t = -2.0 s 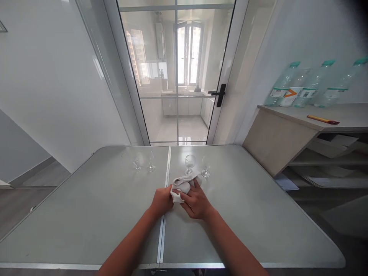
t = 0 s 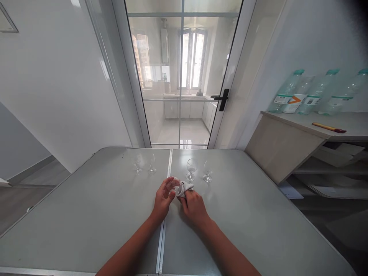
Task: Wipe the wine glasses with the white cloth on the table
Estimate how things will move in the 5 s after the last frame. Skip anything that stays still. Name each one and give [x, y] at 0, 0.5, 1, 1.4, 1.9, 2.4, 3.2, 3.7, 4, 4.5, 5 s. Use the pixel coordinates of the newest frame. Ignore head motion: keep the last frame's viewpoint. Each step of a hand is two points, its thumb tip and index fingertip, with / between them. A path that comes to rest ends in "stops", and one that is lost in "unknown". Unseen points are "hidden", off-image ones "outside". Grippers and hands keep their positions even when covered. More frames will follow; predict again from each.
white cloth: [185, 189] [201, 183] [194, 194] [191, 194] [194, 189] [193, 193] [206, 197] [224, 187] [222, 190] [228, 194] [237, 216]
clear wine glass: [174, 187] [175, 186] [183, 202] [179, 202] [176, 193] [177, 189] [210, 182] [228, 166] [225, 169] stops
left hand: [174, 191]/[173, 179] [170, 193]/[167, 175] [186, 208]/[186, 196] [183, 202]/[182, 194] [179, 203]/[177, 188] [181, 202]/[178, 185] [181, 201]/[178, 183] [171, 186]/[169, 197] [159, 180]/[162, 186] [140, 171]/[128, 169] [136, 163]/[132, 162]
right hand: [179, 196]/[182, 200] [200, 180]/[196, 183] [188, 188]/[190, 187] [190, 189]/[191, 185] [189, 187]/[190, 186] [190, 192]/[190, 186] [206, 185]/[203, 188] [222, 174]/[221, 175] [220, 175]/[220, 176] [225, 182]/[232, 181] [237, 212]/[242, 218]

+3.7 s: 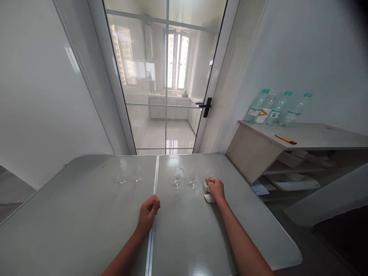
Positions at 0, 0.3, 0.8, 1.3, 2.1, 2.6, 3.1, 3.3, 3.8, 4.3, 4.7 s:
white cloth: [208, 193] [207, 196] [212, 200] [219, 221] [217, 226] [193, 215] [193, 213] [193, 210] [193, 209] [194, 211] [186, 204]
clear wine glass: [121, 174] [121, 174] [121, 174] [114, 172] [190, 211] [191, 217] [190, 217] [190, 217] [189, 215] [189, 216] [185, 207]
left hand: [158, 202]/[156, 212] [145, 196]/[148, 201] [123, 186]/[110, 185] [119, 178]/[114, 177] [186, 221]/[184, 207] [185, 223]/[188, 212] [183, 222]/[187, 211] [186, 227]/[187, 212] [185, 223]/[188, 213] [186, 224]/[188, 213] [183, 219]/[183, 205]
right hand: [206, 180]/[205, 181] [205, 182]/[205, 182] [209, 188]/[215, 187] [219, 218]/[224, 222] [228, 206]/[225, 203] [197, 232]/[190, 207] [194, 216]/[190, 202] [192, 229]/[181, 217] [187, 226]/[179, 215] [188, 224]/[181, 212] [189, 207]/[183, 196]

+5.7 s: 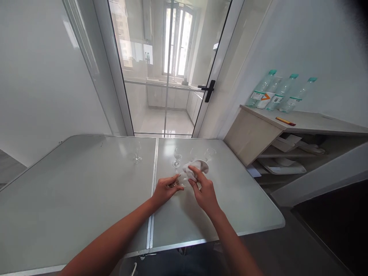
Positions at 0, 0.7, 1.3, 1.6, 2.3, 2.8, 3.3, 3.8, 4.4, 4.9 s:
white cloth: [196, 169] [194, 188] [189, 176] [189, 193] [203, 183] [194, 180] [193, 182] [192, 181] [183, 177] [179, 178]
clear wine glass: [185, 178] [188, 192] [186, 190] [188, 198] [181, 181] [186, 182] [183, 184] [185, 186] [181, 184] [176, 178]
left hand: [183, 187]/[181, 175] [186, 199]/[184, 196] [177, 201]/[176, 200] [179, 209]/[177, 206] [183, 189]/[183, 179] [186, 194]/[187, 188] [180, 181]/[186, 180] [182, 190]/[180, 198] [178, 186]/[173, 193] [176, 182]/[179, 185]
right hand: [190, 180]/[188, 170] [194, 199]/[181, 184] [192, 186]/[180, 180] [195, 197]/[182, 184] [208, 181]/[205, 178] [194, 186]/[195, 173] [195, 190]/[191, 184] [189, 187]/[185, 171] [176, 179]/[183, 174] [178, 185]/[177, 185]

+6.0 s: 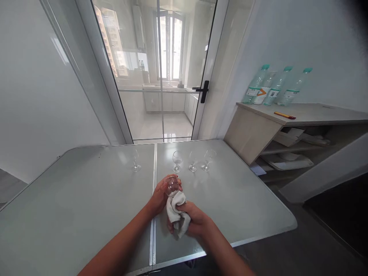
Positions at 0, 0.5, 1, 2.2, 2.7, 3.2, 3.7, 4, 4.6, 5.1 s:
white cloth: [177, 210] [200, 191] [194, 198] [186, 192] [187, 191] [200, 202] [226, 214] [217, 197] [200, 203] [199, 217]
clear wine glass: [172, 187] [172, 184] [174, 195] [177, 187] [182, 176] stops
clear wine glass: [136, 160] [136, 160] [136, 160] [136, 160] [136, 160] [136, 160] [133, 165] [165, 172] [191, 207] [192, 209]
left hand: [168, 182]/[176, 177] [170, 183]/[170, 171] [181, 208]/[178, 184] [179, 201]/[175, 173] [139, 171]/[135, 171] [136, 167]/[119, 165] [139, 166]/[136, 164] [165, 181]/[165, 175] [188, 210]/[192, 199] [187, 209]/[189, 198]
right hand: [172, 205]/[171, 212] [195, 190]/[192, 187] [189, 190]/[193, 195] [185, 191]/[185, 193] [186, 180]/[186, 181] [203, 194]/[203, 189] [231, 196]/[224, 199] [226, 197]/[222, 193] [212, 225]/[206, 197] [207, 226]/[205, 190]

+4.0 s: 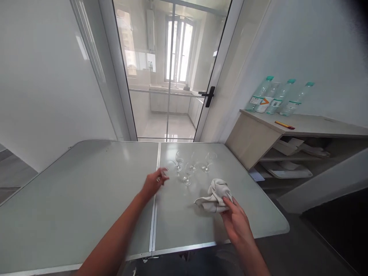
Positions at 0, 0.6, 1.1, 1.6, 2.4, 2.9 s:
white cloth: [215, 196] [199, 200] [198, 212] [200, 210] [199, 211] [197, 214]
clear wine glass: [170, 169] [191, 201] [192, 203] [193, 206] [192, 204] [191, 207]
left hand: [168, 178]/[168, 173] [187, 206]/[192, 197] [187, 205]/[189, 195] [189, 210]/[191, 204] [190, 209]/[195, 199] [189, 217]/[189, 213]
right hand: [224, 197]/[221, 194] [209, 221]/[205, 195] [205, 220]/[204, 189] [205, 220]/[192, 201] [203, 219]/[191, 202] [202, 221]/[191, 198]

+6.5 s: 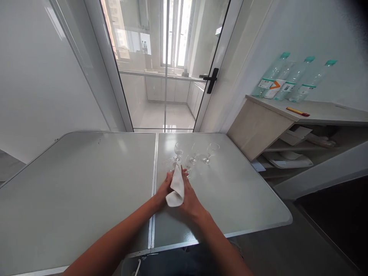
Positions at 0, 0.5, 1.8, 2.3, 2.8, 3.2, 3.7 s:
white cloth: [176, 189] [183, 190] [196, 199] [199, 197] [204, 198] [191, 211] [201, 194]
clear wine glass: [175, 172] [179, 174] [179, 181] [176, 182] [177, 182] [179, 187] [199, 181]
left hand: [168, 172]/[185, 171] [172, 177]/[185, 171] [171, 186]/[179, 170] [171, 199]/[175, 176] [170, 195]/[175, 174] [177, 200]/[181, 176] [176, 191]/[181, 171]
right hand: [170, 194]/[176, 168] [177, 192]/[180, 182] [192, 200]/[190, 192] [195, 198]/[197, 204] [198, 198]/[200, 200] [189, 207]/[190, 201] [198, 189]/[197, 188]

